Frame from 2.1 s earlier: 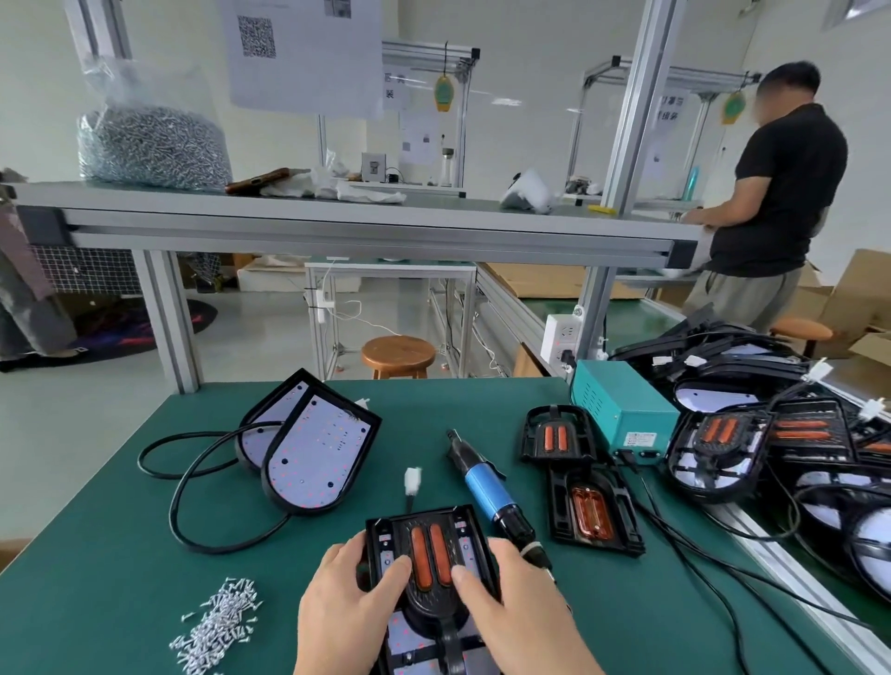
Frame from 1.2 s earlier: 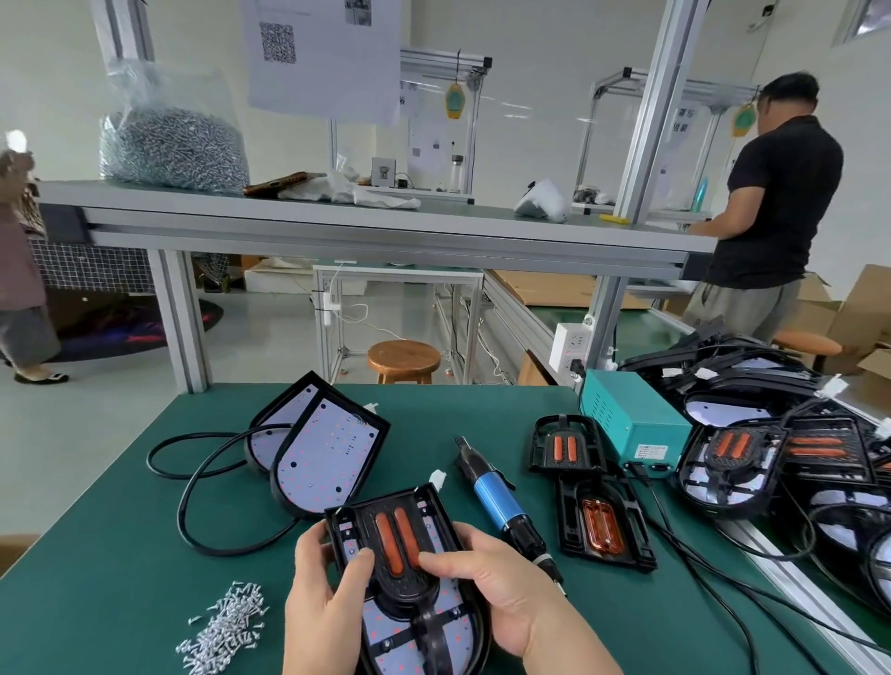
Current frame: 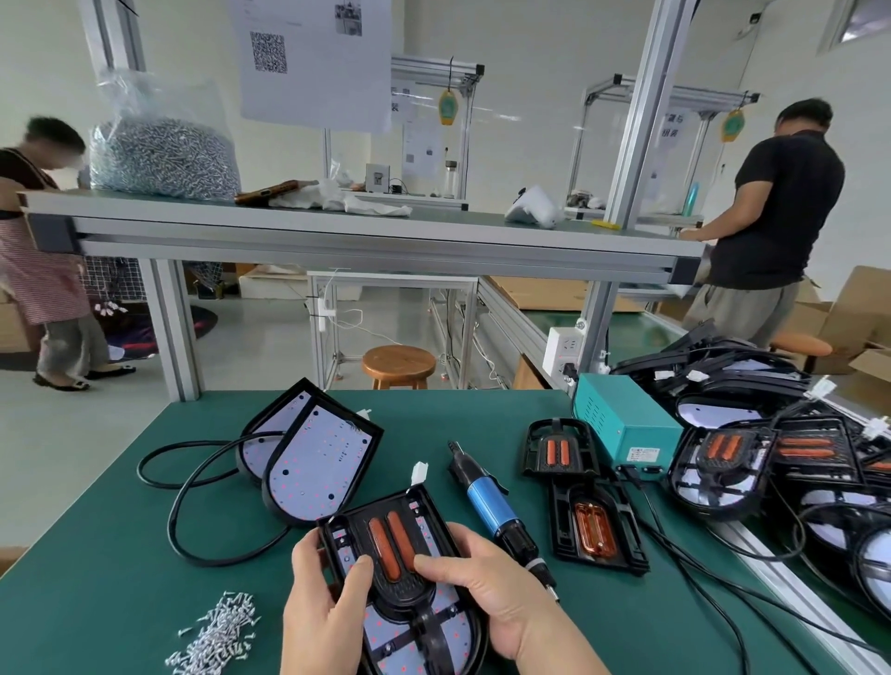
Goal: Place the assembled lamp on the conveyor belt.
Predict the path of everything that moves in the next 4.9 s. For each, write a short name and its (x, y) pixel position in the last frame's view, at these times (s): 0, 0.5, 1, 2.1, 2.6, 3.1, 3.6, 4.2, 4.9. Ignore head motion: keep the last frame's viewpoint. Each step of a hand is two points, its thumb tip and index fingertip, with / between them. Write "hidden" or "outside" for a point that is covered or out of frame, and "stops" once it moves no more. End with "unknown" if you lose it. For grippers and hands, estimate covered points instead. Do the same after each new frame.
assembled black lamp with orange strips: (402, 587) (407, 590) (412, 586) (433, 549) hidden hidden hidden hidden hidden
left hand: (364, 548)/(336, 521) (372, 556)/(343, 512) (380, 552)/(346, 504) unknown
right hand: (411, 575)/(412, 538) (414, 566)/(414, 540) (416, 568)/(414, 542) (443, 542)/(448, 501) unknown

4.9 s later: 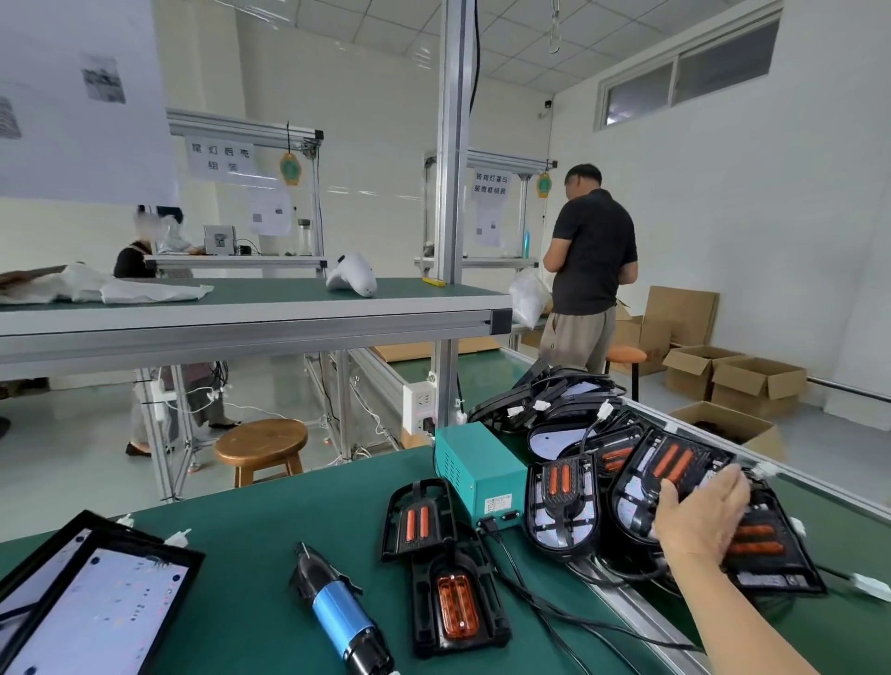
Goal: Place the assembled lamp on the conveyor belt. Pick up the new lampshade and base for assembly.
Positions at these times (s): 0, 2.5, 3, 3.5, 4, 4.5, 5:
black lamp base with white LED board: (100, 612) (100, 612) (113, 629) (151, 627) outside outside (252, 664)

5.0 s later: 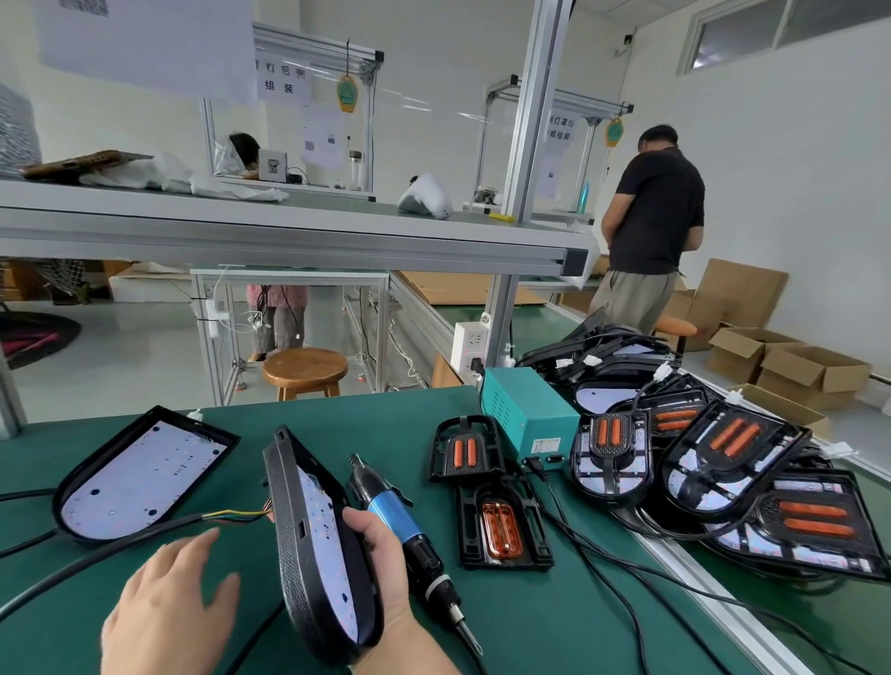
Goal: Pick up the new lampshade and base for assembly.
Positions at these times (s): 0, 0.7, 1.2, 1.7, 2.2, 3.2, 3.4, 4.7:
black lamp base with white LED board: (320, 546) (309, 549) (307, 551) (306, 554) (318, 538) (305, 558) (286, 589) (294, 586)
left hand: (237, 577)/(217, 530) (278, 552)/(294, 531) unknown
right hand: (326, 517)/(299, 532) (315, 536)/(282, 540) unknown

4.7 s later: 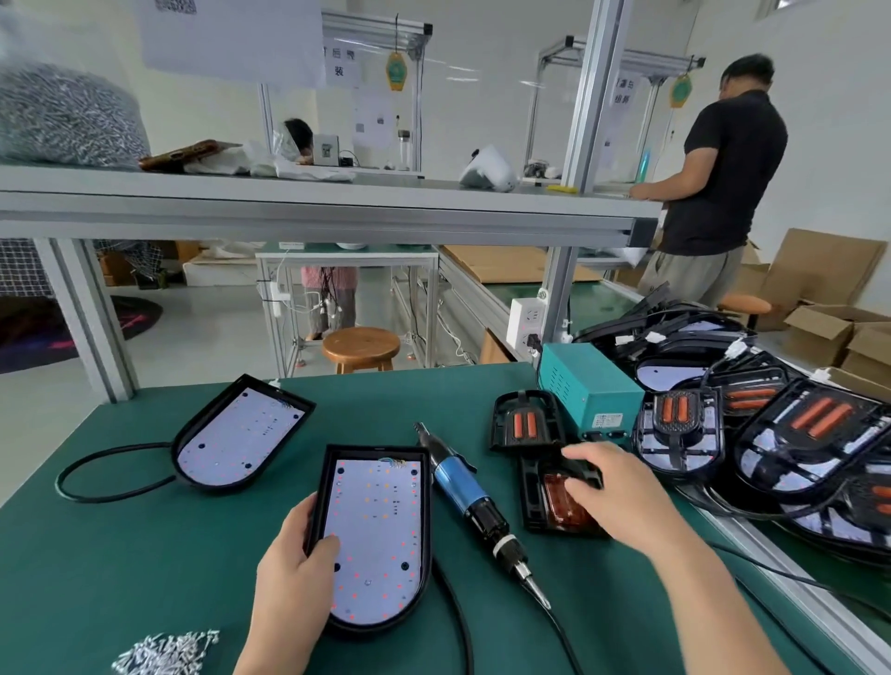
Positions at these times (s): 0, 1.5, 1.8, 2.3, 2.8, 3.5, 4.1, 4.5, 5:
black lamp base with white LED board: (373, 536) (377, 537) (378, 542) (379, 540) (380, 549) (409, 598) stops
black lamp cover frame with orange strips: (564, 497) (459, 445) (392, 497) (380, 523) (380, 530) (405, 572) stops
left hand: (328, 540)/(330, 492) (315, 511)/(344, 498) (314, 512)/(343, 496) (324, 510)/(334, 491) (319, 504)/(343, 520) (319, 523)/(326, 545) (194, 622)/(213, 614) (192, 610)/(209, 604) (178, 611)/(216, 601)
right hand: (571, 478)/(559, 444) (519, 395)/(508, 385) (437, 433)/(425, 428) (404, 468)/(391, 445) (347, 517)/(372, 453) (374, 580)/(366, 500) (368, 570)/(367, 503) (367, 570)/(366, 499) (372, 558)/(366, 501)

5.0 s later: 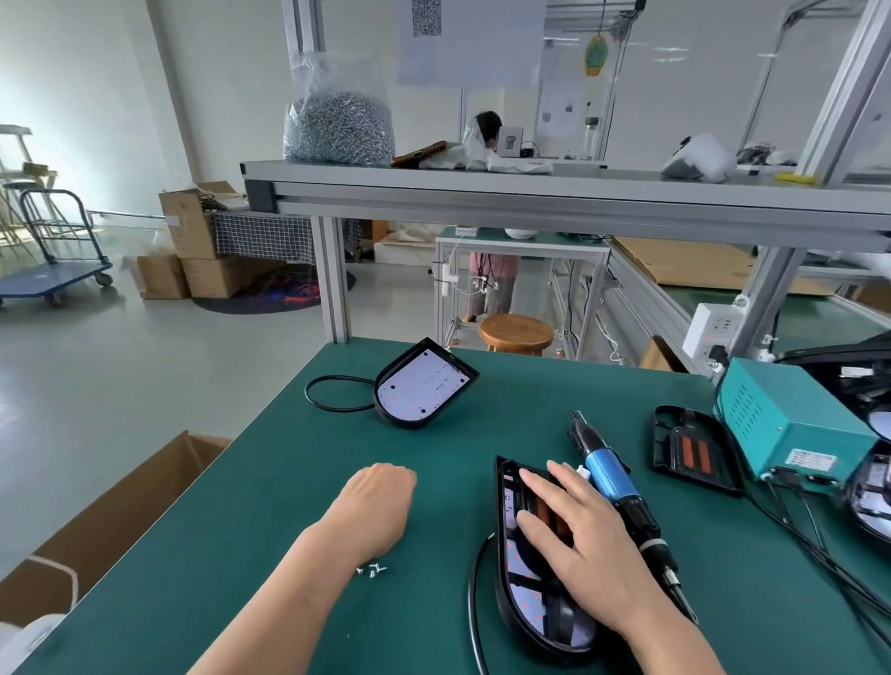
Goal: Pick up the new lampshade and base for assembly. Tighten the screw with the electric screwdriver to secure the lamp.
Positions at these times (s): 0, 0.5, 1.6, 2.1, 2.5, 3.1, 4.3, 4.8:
blue and black electric screwdriver: (618, 488) (618, 485) (675, 448) (686, 458) (704, 469) (685, 465) (683, 465) (678, 467)
left hand: (374, 499)/(396, 502) (474, 499)/(480, 495) (472, 489)/(482, 496) (475, 489)/(488, 491) (539, 503)/(549, 519) (546, 500)/(560, 519) (542, 515)/(544, 520) (556, 492)/(554, 472)
right hand: (521, 510)/(520, 462) (625, 511)/(650, 469) (664, 422)/(626, 421) (701, 419)/(679, 403) (713, 426)/(702, 424) (685, 422)/(673, 420) (681, 422)/(669, 439) (712, 428)/(672, 425)

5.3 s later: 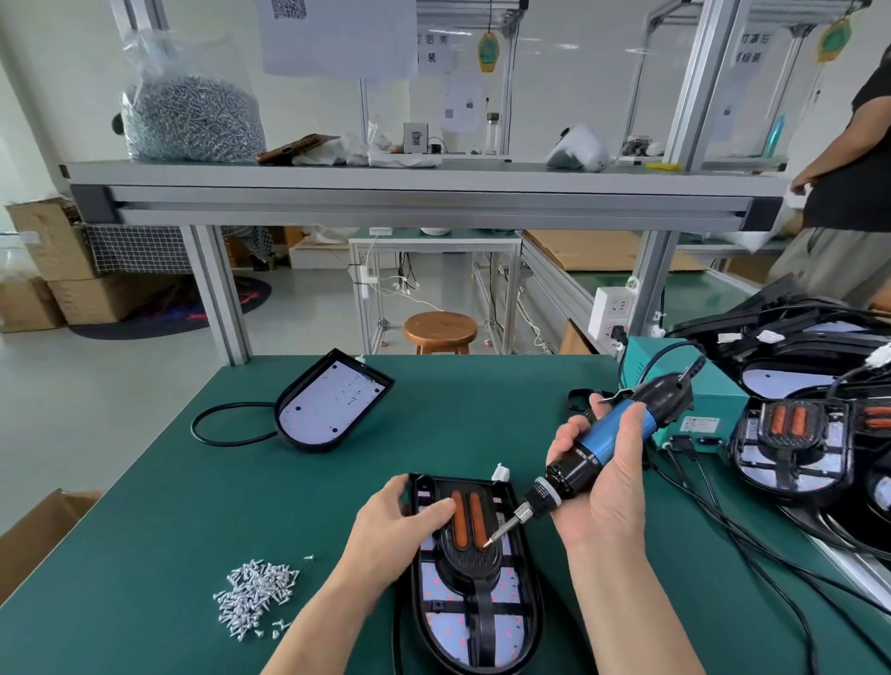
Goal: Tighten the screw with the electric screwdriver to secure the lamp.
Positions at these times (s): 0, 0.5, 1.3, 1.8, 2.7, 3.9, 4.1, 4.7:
blue and black electric screwdriver: (599, 445) (609, 397) (560, 380) (550, 378) (547, 378) (626, 405) (619, 474) (600, 496)
small silver screw: (487, 543) (503, 517) (496, 501) (496, 501) (496, 501) hidden hidden hidden
left hand: (454, 506)/(445, 488) (451, 503)/(439, 493) (450, 502)/(439, 496) (450, 504)/(441, 496) (451, 503)/(440, 497) (449, 502)/(440, 496) (450, 503)/(439, 495) (361, 503)/(365, 512)
right hand: (628, 401)/(589, 399) (603, 355)/(595, 349) (535, 347)/(540, 354) (510, 355)/(529, 347) (510, 360)/(529, 358) (607, 354)/(617, 359) (624, 415)/(620, 427) (612, 441)/(603, 453)

